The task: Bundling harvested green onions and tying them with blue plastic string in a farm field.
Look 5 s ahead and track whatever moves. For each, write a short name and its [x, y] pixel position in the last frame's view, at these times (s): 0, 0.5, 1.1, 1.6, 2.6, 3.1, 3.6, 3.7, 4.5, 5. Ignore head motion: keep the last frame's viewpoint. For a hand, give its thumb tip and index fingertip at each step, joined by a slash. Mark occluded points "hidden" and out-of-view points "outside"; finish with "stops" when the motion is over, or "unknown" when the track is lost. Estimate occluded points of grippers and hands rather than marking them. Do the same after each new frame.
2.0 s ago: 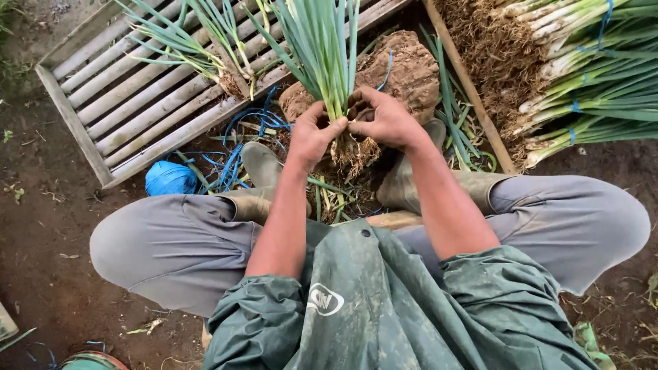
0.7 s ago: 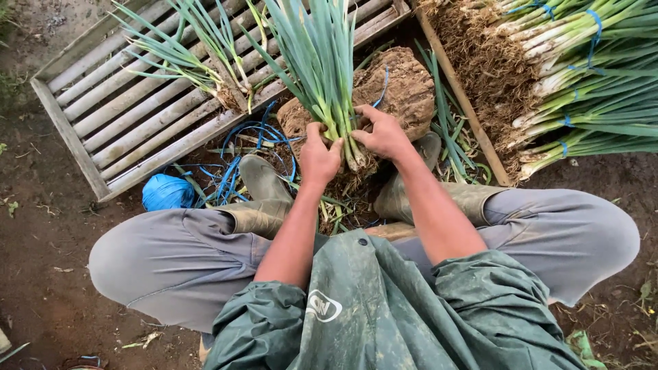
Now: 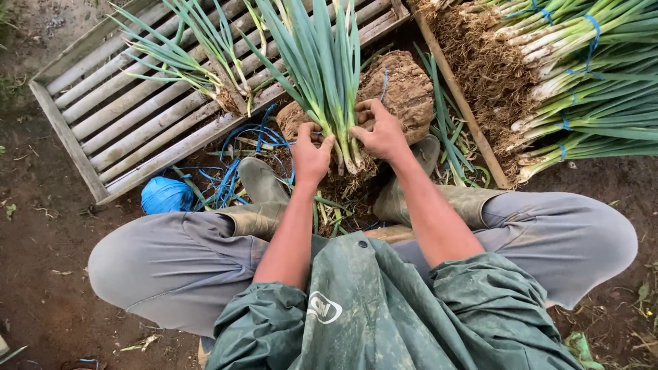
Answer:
large bunch of green onions: [329, 87] [329, 87] [330, 86] [329, 87] [328, 87] [327, 91] [326, 91] [327, 89] [315, 81] [316, 80]
single green onion: hidden hidden hidden hidden hidden hidden [215, 59] [215, 59] [212, 38] [237, 52]
left hand: [330, 136]/[320, 130] [335, 138]/[326, 129] [333, 137]/[322, 130] [334, 137]/[325, 135] [332, 137]/[323, 128] [320, 135]/[317, 132] [330, 141]/[327, 132] [330, 138]/[330, 132] [250, 85]/[231, 84] [251, 88]/[246, 94]
right hand: [353, 128]/[358, 109] [349, 130]/[350, 116] [361, 123]/[362, 118] [352, 122]/[350, 118] [352, 122]/[351, 117] [356, 122]/[356, 117] [328, 141]/[350, 126] [330, 140]/[352, 125] [318, 142]/[345, 127] [319, 141]/[343, 125]

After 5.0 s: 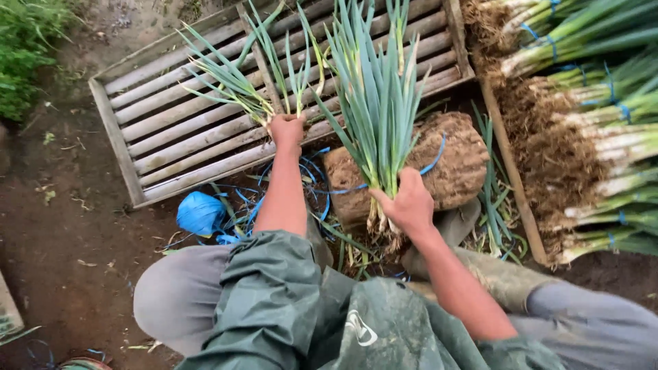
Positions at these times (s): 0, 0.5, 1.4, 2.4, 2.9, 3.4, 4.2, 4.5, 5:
large bunch of green onions: [378, 128] [386, 139] [383, 142] [383, 145] [381, 144] [380, 137] [383, 140] stops
single green onion: [298, 80] [339, 144] hidden hidden hidden hidden hidden hidden hidden
short piece of blue plastic string: [427, 168] [427, 168] [427, 168] [433, 175] [404, 170] [399, 160] [398, 182] [391, 191] [389, 180]
left hand: [302, 115]/[295, 119] [347, 187]/[342, 190] [373, 205]/[366, 199] [376, 198]/[377, 198] [401, 196]/[401, 200] [401, 193]/[399, 196] [394, 190]/[398, 190] [395, 188]/[398, 189] [383, 190]/[387, 190]
right hand: [371, 190]/[397, 177] [372, 195]/[400, 182] [374, 200]/[398, 184] [375, 197]/[398, 185] [418, 192]/[409, 181] [401, 187]/[408, 184] [391, 195]/[398, 190] [431, 174]/[433, 160] [434, 171]/[423, 177]

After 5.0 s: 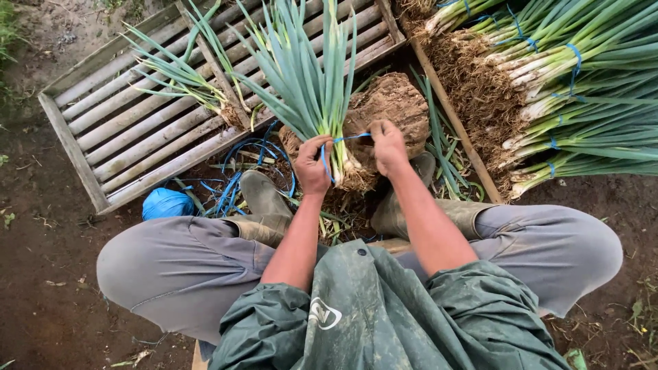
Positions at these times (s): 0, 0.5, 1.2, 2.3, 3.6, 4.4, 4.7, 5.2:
short piece of blue plastic string: [341, 139] [335, 150] [343, 147] [345, 144] [345, 167] [345, 164] [343, 159] [352, 134]
left hand: [330, 140]/[333, 140] [337, 143]/[339, 144] [330, 147]/[329, 148] [343, 148]/[343, 148] [338, 148]/[342, 155] [339, 152]/[340, 159] [333, 153]/[340, 156] [338, 152]/[341, 152]
right hand: [375, 118]/[367, 127] [338, 140]/[338, 139] [364, 128]/[355, 137] [350, 134]/[348, 140] [345, 152]/[344, 146] [334, 141]/[338, 155] [342, 139]/[343, 144] [343, 133]/[345, 136]

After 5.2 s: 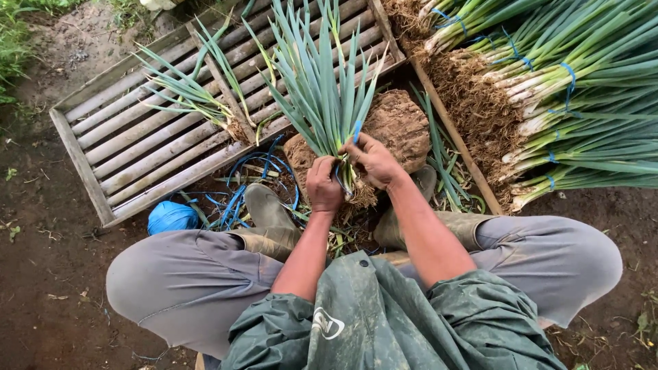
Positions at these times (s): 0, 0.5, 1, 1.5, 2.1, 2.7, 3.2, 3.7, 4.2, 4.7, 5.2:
short piece of blue plastic string: [352, 144] [349, 158] [342, 154] [336, 159] [330, 145] [335, 141] [340, 140] [343, 136] [344, 158] [342, 158] [349, 143]
left hand: [338, 162]/[341, 161] [330, 160]/[331, 166] [326, 151]/[326, 154] [341, 165]/[341, 163] [333, 160]/[336, 160] [332, 159]/[335, 161] [337, 159]/[337, 162] [338, 159]/[336, 162] [341, 159]/[344, 153] stops
right hand: [343, 143]/[345, 147] [372, 133]/[367, 142] [354, 148]/[354, 153] [337, 156]/[335, 156] [343, 162]/[339, 156] [347, 160]/[343, 150] [344, 162]/[344, 158] [342, 159]/[349, 165] [350, 159]/[349, 156] stops

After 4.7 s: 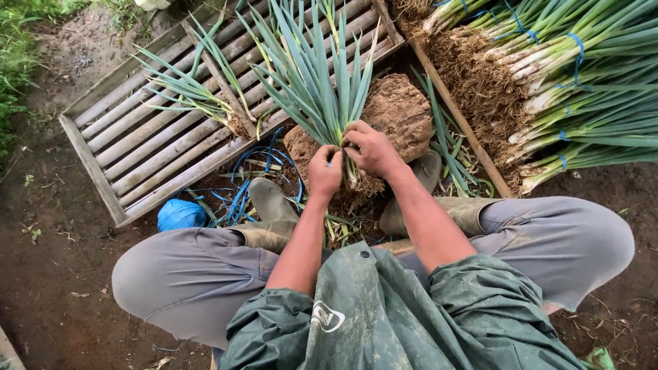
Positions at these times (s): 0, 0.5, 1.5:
short piece of blue plastic string: [340, 152] [347, 137] [342, 164]
left hand: [342, 155]/[344, 153] [343, 151]/[343, 150] [327, 139]/[320, 141]
right hand: [346, 150]/[347, 145] [348, 151]/[349, 148] [332, 156]/[353, 134]

